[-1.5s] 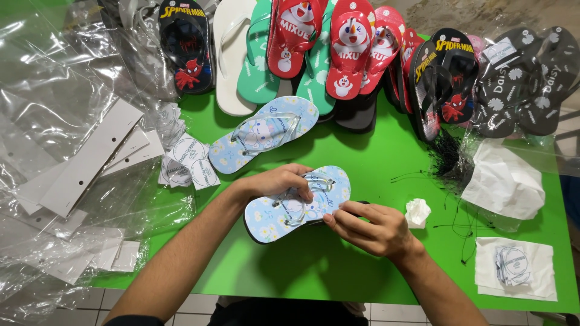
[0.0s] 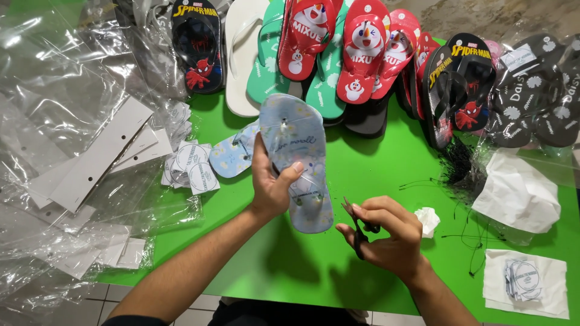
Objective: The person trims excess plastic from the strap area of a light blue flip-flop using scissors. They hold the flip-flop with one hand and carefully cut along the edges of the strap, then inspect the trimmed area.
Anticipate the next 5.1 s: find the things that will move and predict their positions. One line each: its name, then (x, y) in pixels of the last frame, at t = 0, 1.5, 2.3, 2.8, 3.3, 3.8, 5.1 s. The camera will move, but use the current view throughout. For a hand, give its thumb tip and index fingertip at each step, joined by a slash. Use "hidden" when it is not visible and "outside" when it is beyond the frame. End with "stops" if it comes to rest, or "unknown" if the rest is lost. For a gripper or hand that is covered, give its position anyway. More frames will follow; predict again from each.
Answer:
light blue patterned flip-flop: (297, 161) (282, 154) (286, 155) (320, 197) (325, 210) stops
black-handled scissors: (356, 225) (352, 221) (354, 221) (345, 238) (339, 235) (338, 235) (339, 241)
left hand: (298, 166)/(283, 129) (283, 158)/(254, 121) (286, 157)/(259, 120) (326, 189)/(330, 174) (334, 199)/(333, 192) (334, 201)/(332, 194) (335, 201)/(330, 197)
right hand: (340, 228)/(355, 211) (331, 229)/(346, 208) (335, 226)/(350, 207) (336, 238)/(338, 245) (332, 238)/(331, 244) stops

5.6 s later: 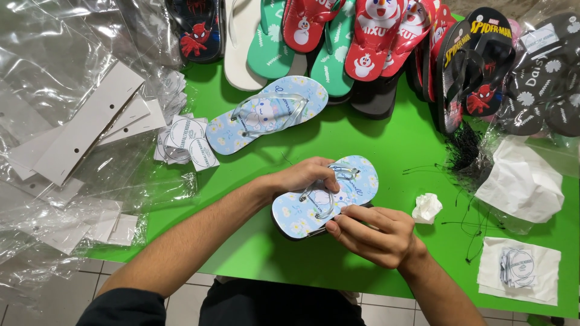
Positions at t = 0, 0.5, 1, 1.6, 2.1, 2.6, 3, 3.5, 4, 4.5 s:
left hand: (336, 187)/(330, 181) (336, 186)/(331, 182) (337, 187)/(331, 182) (337, 185)/(330, 181) (336, 185)/(328, 180) (336, 185)/(328, 181) (335, 184)/(330, 182) (338, 196)/(342, 196) stops
right hand: (335, 222)/(332, 228) (338, 224)/(335, 228) (333, 222)/(332, 227) (341, 219)/(337, 223) (336, 222)/(333, 226) (337, 226)/(331, 229) (333, 222)/(333, 227) (343, 222)/(343, 234) stops

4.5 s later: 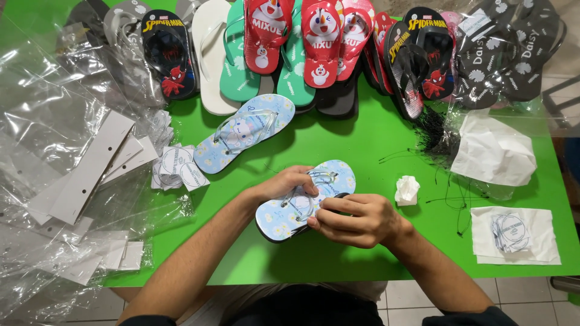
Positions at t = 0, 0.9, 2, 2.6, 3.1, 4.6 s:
light blue patterned flip-flop: (305, 200) (307, 201) (313, 194) (327, 179) (324, 204) (311, 205)
black-handled scissors: (323, 214) (326, 222) (370, 204) (371, 221) (377, 220) (383, 201)
left hand: (316, 200)/(324, 198) (317, 201)/(323, 200) (317, 185)/(335, 164) (328, 178)/(323, 146) (331, 197)/(344, 173) (321, 201)/(347, 193)
right hand: (315, 216)/(321, 224) (320, 219)/(323, 231) (354, 202)/(367, 197) (352, 221)/(370, 204) (360, 219)/(377, 207) (378, 204)/(376, 210)

